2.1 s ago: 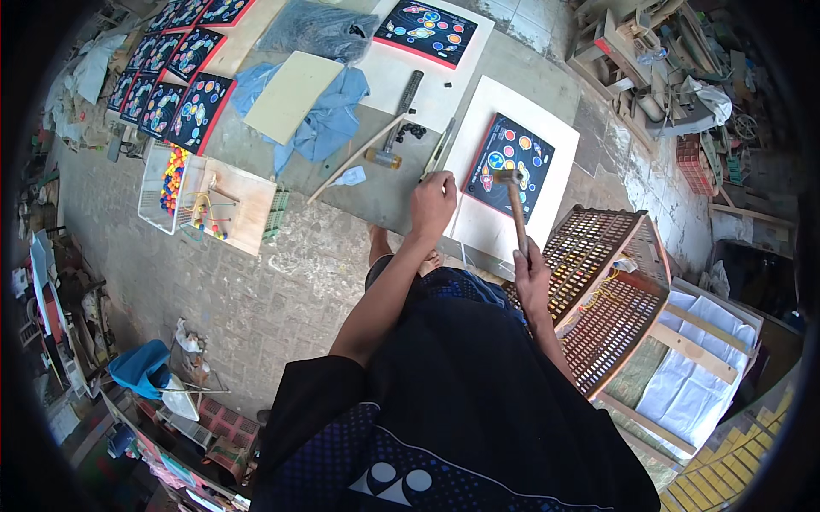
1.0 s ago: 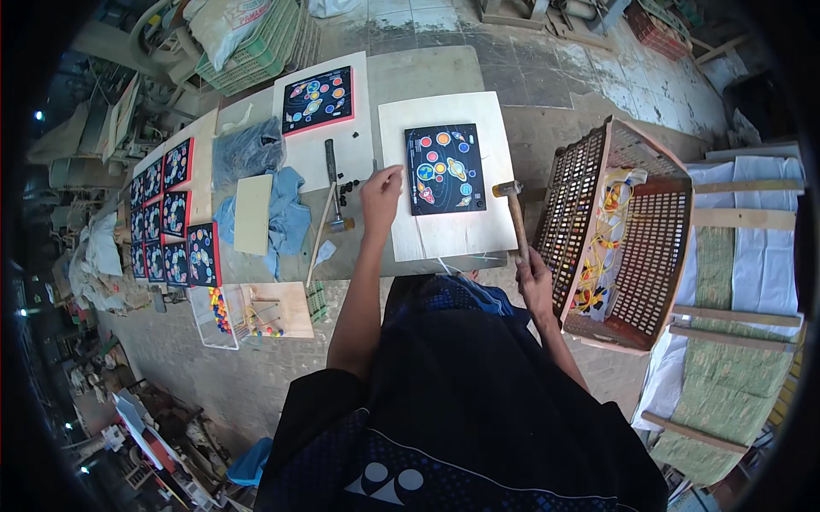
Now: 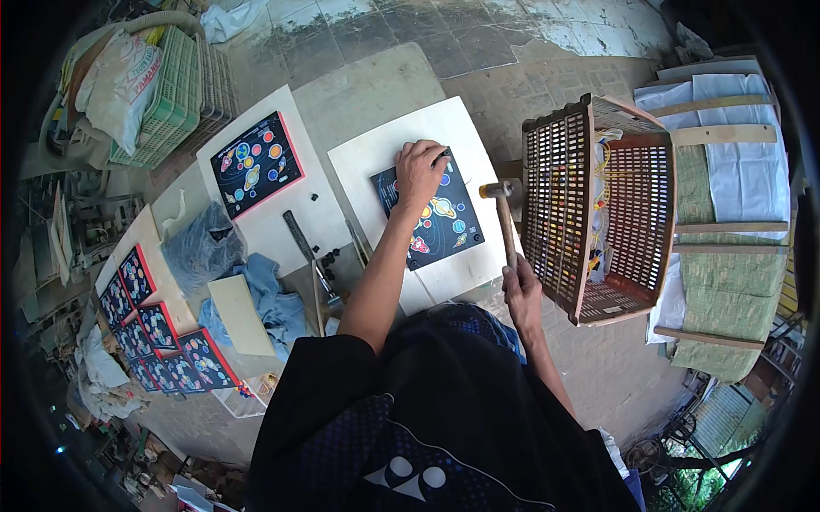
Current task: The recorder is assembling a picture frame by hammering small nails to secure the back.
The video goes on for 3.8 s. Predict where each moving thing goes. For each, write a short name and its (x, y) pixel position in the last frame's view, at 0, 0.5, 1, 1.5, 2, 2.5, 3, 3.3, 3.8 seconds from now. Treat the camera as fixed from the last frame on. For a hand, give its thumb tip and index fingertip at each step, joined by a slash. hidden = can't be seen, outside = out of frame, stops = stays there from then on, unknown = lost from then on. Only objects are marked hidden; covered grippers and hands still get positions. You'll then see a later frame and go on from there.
wooden-handled hammer: (505, 220) (483, 176) (481, 177) (492, 177) (478, 175) (486, 171) (482, 176) (475, 175) (494, 183)
left hand: (446, 159)/(444, 150) (450, 159)/(448, 151) (449, 159)/(447, 151) (448, 161)/(446, 149) (439, 163)/(436, 129) (437, 162)/(435, 126) (444, 163)/(439, 132) (441, 164)/(435, 131) (449, 156)/(448, 148)
right hand: (506, 269)/(510, 257) (490, 225)/(498, 207) (487, 225)/(496, 207) (495, 227)/(502, 212) (486, 226)/(495, 208) (489, 222)/(499, 199) (487, 227)/(495, 207) (485, 224)/(494, 206) (494, 232)/(501, 217)

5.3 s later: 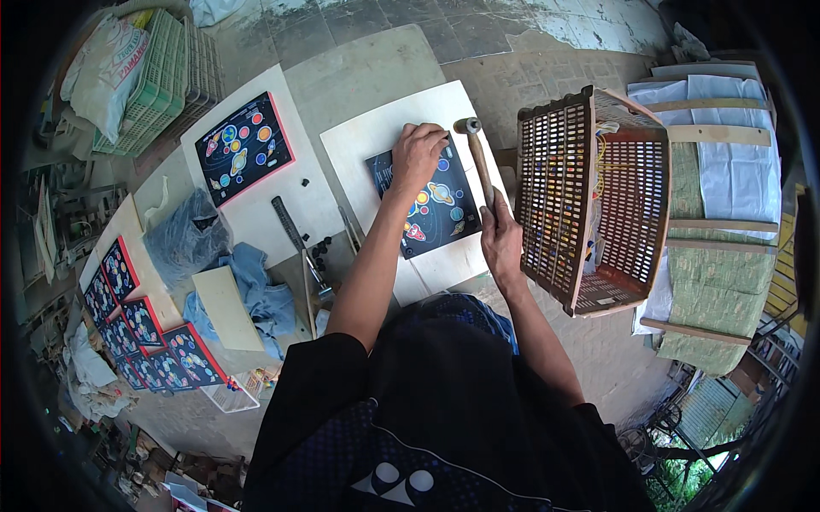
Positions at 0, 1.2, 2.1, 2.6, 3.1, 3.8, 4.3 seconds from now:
wooden-handled hammer: (479, 160) (478, 161) (477, 161) (470, 161) (471, 162) (503, 174) (492, 175)
right hand: (483, 210)/(493, 190) (485, 210)/(494, 189) (482, 210)/(492, 188) (481, 209)/(491, 186) (481, 210)/(490, 188) (500, 221)/(512, 203) (493, 223)/(501, 206)

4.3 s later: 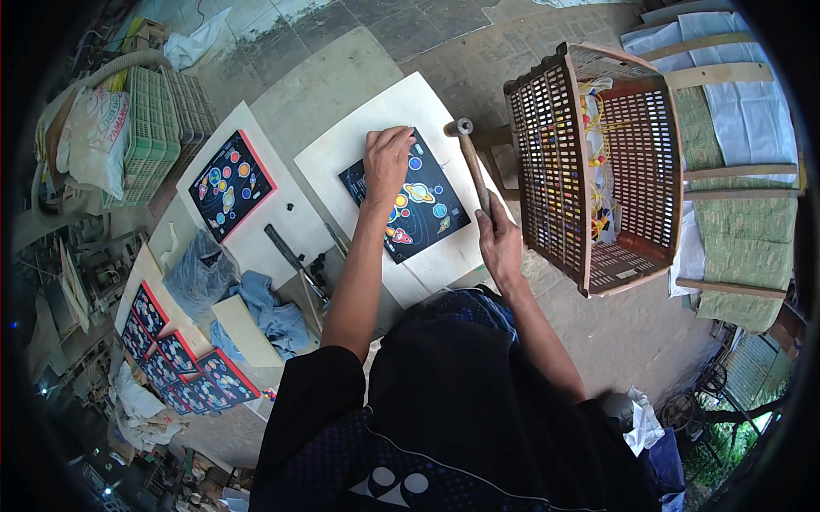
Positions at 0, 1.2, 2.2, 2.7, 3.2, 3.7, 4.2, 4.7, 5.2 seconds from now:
wooden-handled hammer: (473, 161) (472, 151) (461, 162) (452, 152) (455, 152) (475, 130) (488, 151) (468, 162) (451, 157)
small black rubber foot: (413, 133) (413, 132) (412, 133) (415, 134) (416, 134) (413, 111) (410, 108) (415, 138) (417, 137)
left hand: (411, 141)/(411, 130) (411, 137)/(409, 128) (411, 140)/(409, 130) (412, 139)/(412, 131) (414, 141)/(412, 130) (400, 122)/(407, 110) (410, 115)/(414, 108) (413, 141)/(412, 132) (414, 142)/(413, 132)
right hand: (482, 212)/(490, 193) (479, 200)/(487, 180) (475, 214)/(483, 195) (468, 202)/(476, 180) (472, 202)/(480, 181) (483, 186)/(492, 170) (494, 204)/(499, 189) (477, 215)/(483, 198) (467, 208)/(475, 187)

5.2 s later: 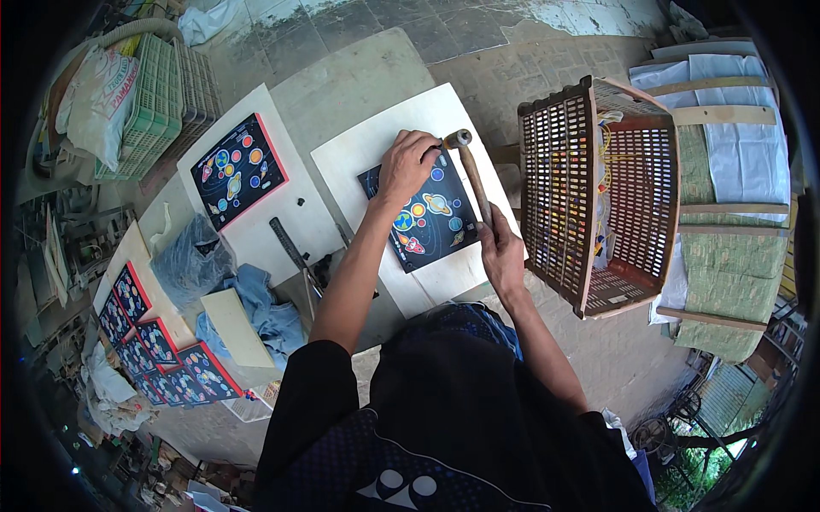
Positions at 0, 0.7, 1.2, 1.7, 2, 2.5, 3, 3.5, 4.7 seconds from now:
left hand: (435, 152)/(436, 142) (431, 153)/(426, 111) (436, 153)/(442, 131) (436, 150)/(440, 143) (436, 150)/(440, 144) (435, 151)/(431, 115) (436, 149)/(433, 118) (434, 152)/(430, 116) (415, 144)/(415, 108)

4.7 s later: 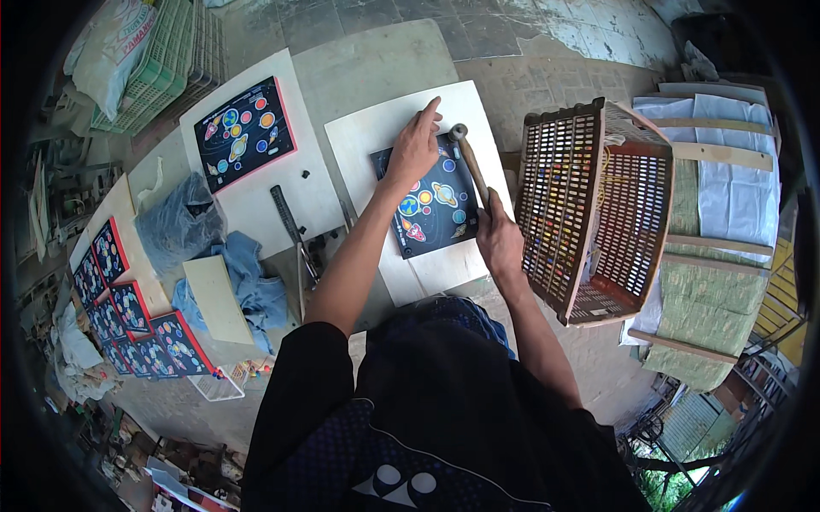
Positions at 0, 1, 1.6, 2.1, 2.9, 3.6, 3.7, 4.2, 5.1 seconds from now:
wooden-handled hammer: (470, 164) (516, 208) (547, 185) (524, 211) (484, 163) (529, 205) (522, 204) (503, 207) (479, 215)
solar-system picture board with red edges: (427, 196) (430, 192) (436, 182) (432, 195) (432, 204) stops
small black rubber foot: (305, 173) (305, 173) (305, 173) (305, 173) (305, 173) (305, 173) (305, 173) (309, 162) (386, 167)
left hand: (429, 134)/(437, 99) (394, 252)/(370, 220) (373, 228)/(335, 191) (399, 253)/(369, 225) (416, 264)/(406, 240) (338, 235)/(335, 229) (321, 212)/(317, 206) (304, 169)/(308, 161) (385, 172)/(383, 166)
right hand: (485, 215)/(495, 193) (494, 229)/(488, 222) (524, 199)/(517, 192) (498, 231)/(492, 223) (496, 202)/(503, 198) (523, 236)/(518, 246) (517, 241)/(512, 247) (503, 250)/(499, 253) (483, 257)/(481, 253)

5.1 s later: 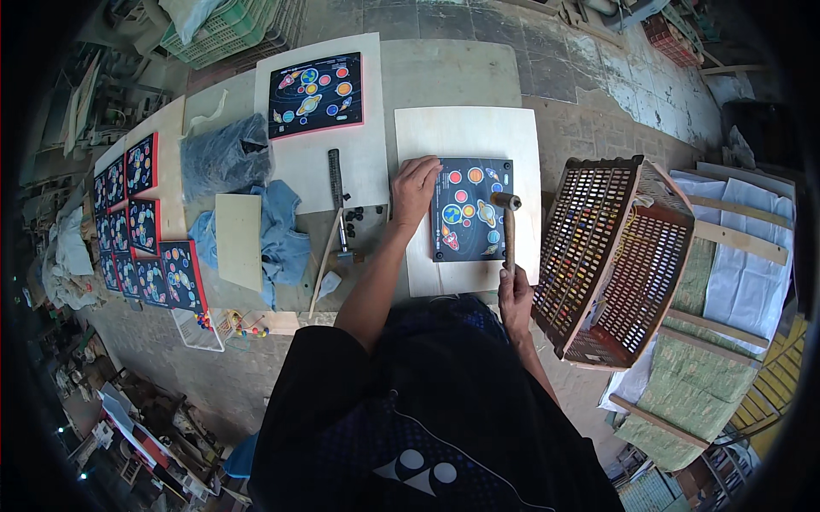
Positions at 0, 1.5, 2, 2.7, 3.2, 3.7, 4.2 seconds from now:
wooden-handled hammer: (510, 232) (473, 191) (472, 187) (486, 194) (464, 194) (510, 191) (505, 207)
left hand: (437, 168)/(437, 163) (438, 172)/(423, 141) (436, 172)/(423, 142) (440, 174)/(428, 142) (441, 174)/(419, 138) (433, 159)/(429, 145) (437, 152)/(436, 147)
right hand: (504, 271)/(502, 268) (475, 236)/(482, 225) (476, 232)/(483, 223) (484, 238)/(489, 231) (475, 233)/(484, 223) (501, 236)/(498, 234) (497, 249)/(495, 246)

